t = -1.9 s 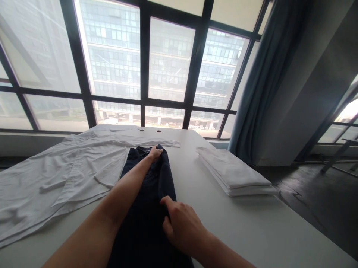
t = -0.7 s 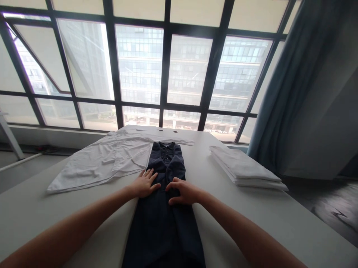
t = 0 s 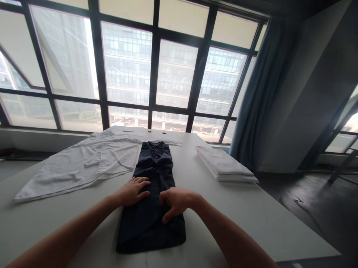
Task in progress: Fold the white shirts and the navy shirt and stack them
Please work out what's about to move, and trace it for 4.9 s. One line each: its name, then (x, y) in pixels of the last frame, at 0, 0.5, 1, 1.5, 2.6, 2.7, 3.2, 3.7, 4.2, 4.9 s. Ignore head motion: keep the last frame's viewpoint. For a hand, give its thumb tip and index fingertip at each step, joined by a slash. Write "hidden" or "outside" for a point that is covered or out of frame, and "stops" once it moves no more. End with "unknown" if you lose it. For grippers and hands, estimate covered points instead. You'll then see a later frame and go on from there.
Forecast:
navy shirt: (153, 188) (152, 187) (153, 188) (153, 188) (156, 193) (156, 193) (154, 196) (151, 197) (155, 180) (154, 189)
left hand: (149, 194)/(152, 184) (157, 199)/(159, 191) (152, 213)/(157, 216) (145, 220)/(160, 215) (147, 226)/(152, 196) (148, 214)/(153, 194) (145, 203)/(149, 184) (163, 174)/(166, 173) (173, 163)/(171, 157) (149, 163)/(152, 163)
right hand: (165, 224)/(160, 206) (169, 196)/(163, 194) (167, 200)/(166, 191) (168, 200)/(170, 193) (164, 221)/(159, 195) (161, 218)/(159, 195) (156, 220)/(150, 189) (151, 219)/(147, 194) (153, 211)/(149, 183) (165, 186)/(160, 176)

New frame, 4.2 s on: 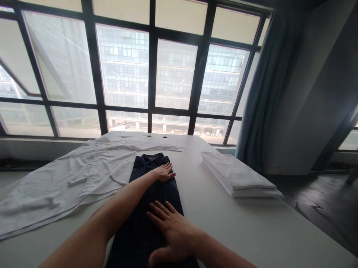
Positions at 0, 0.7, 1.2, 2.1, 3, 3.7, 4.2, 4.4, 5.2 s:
navy shirt: (154, 203) (150, 228) (144, 253) hidden (149, 205) (140, 212) (144, 214) (149, 210) (143, 216)
left hand: (176, 175)/(173, 167) (145, 180)/(149, 179) (113, 250)/(131, 239) (107, 264)/(113, 266) unknown
right hand: outside/(144, 212) (165, 217)/(159, 200) (185, 227)/(174, 217) (181, 232)/(178, 237) (166, 175)/(165, 171) (152, 211)/(155, 194) (153, 206)/(160, 189) (152, 180)/(157, 170) (165, 192)/(174, 191)

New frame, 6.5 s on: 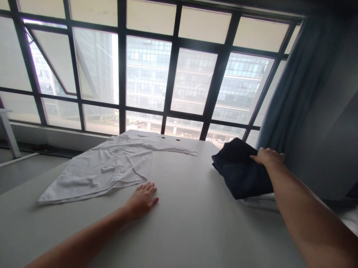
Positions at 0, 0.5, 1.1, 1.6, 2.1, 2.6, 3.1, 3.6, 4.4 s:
navy shirt: (245, 168) (253, 185) (254, 194) stops
white button-up shirt: (109, 165) (109, 165) (107, 168) (126, 202) (140, 221) (133, 222) (133, 223) (163, 214) (165, 208)
left hand: (157, 199)/(158, 190) (157, 200)/(158, 191) (136, 179)/(135, 180) (160, 246)/(157, 252) (128, 182)/(126, 177) (119, 194)/(123, 177) (122, 195)/(124, 178) (144, 192)/(141, 178) (145, 170)/(144, 164)
right hand: (248, 154)/(253, 153) (226, 185)/(227, 179) (189, 199)/(187, 192) (187, 191)/(182, 182) (185, 185)/(181, 191) (183, 198)/(184, 187) (197, 177)/(196, 175) (214, 167)/(218, 162) (188, 197)/(188, 192)

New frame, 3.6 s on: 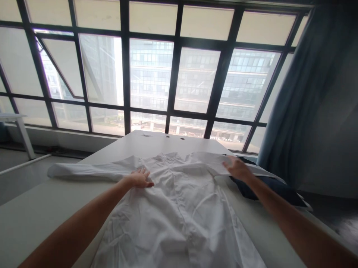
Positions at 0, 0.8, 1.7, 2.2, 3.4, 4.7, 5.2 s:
white button-up shirt: (175, 205) (175, 201) (181, 203) (181, 187) (188, 215) (178, 205) (177, 210)
left hand: (154, 187)/(150, 174) (153, 167)/(152, 161) (158, 231)/(152, 229) (149, 203)/(144, 207) (142, 235)/(139, 241) (135, 234)/(151, 196) (174, 193)/(170, 196)
right hand: (221, 162)/(225, 157) (196, 191)/(196, 186) (225, 216)/(226, 213) (244, 179)/(240, 179) (245, 255)/(237, 245) (222, 213)/(213, 197) (175, 197)/(184, 205)

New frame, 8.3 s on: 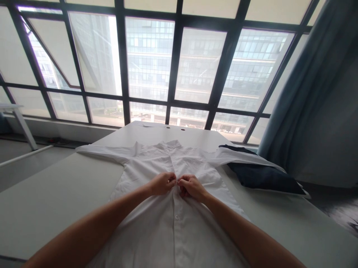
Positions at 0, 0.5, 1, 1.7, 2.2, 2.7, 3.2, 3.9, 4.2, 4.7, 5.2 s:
white button-up shirt: (176, 201) (175, 201) (175, 197) (175, 195) (176, 196) (175, 197) (175, 197) (173, 198) (169, 201) (170, 192) (170, 195)
left hand: (176, 181)/(175, 185) (171, 186)/(172, 175) (170, 172)/(170, 175) (175, 170)/(170, 173) (177, 168)/(172, 173) (179, 166)/(173, 175) (175, 169)/(173, 172) (168, 176)/(165, 167) (164, 170)/(162, 173) (161, 154)/(169, 148) (161, 150)/(160, 150)
right hand: (178, 182)/(179, 186) (177, 186)/(177, 184) (171, 174)/(175, 178) (173, 171)/(176, 175) (175, 172)/(175, 172) (173, 172)/(174, 172) (175, 169)/(175, 173) (179, 177)/(184, 168) (182, 169)/(186, 170) (177, 155)/(174, 147) (186, 155)/(183, 154)

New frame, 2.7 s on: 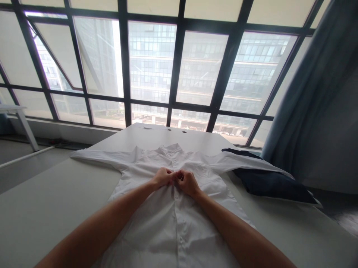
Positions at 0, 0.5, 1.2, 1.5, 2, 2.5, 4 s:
white button-up shirt: (176, 205) (176, 205) (174, 205) (170, 209) (171, 198) (171, 202) (172, 205)
left hand: (180, 172)/(174, 181) (176, 174)/(174, 177) (169, 182)/(166, 172) (165, 175)/(163, 178) (162, 157)/(170, 151) (162, 154)/(161, 154) (163, 163)/(164, 155)
right hand: (174, 177)/(175, 178) (176, 174)/(176, 178) (181, 183)/(186, 173) (184, 174)/(188, 175) (178, 159)/(175, 151) (187, 159)/(184, 158) (187, 156)/(186, 157)

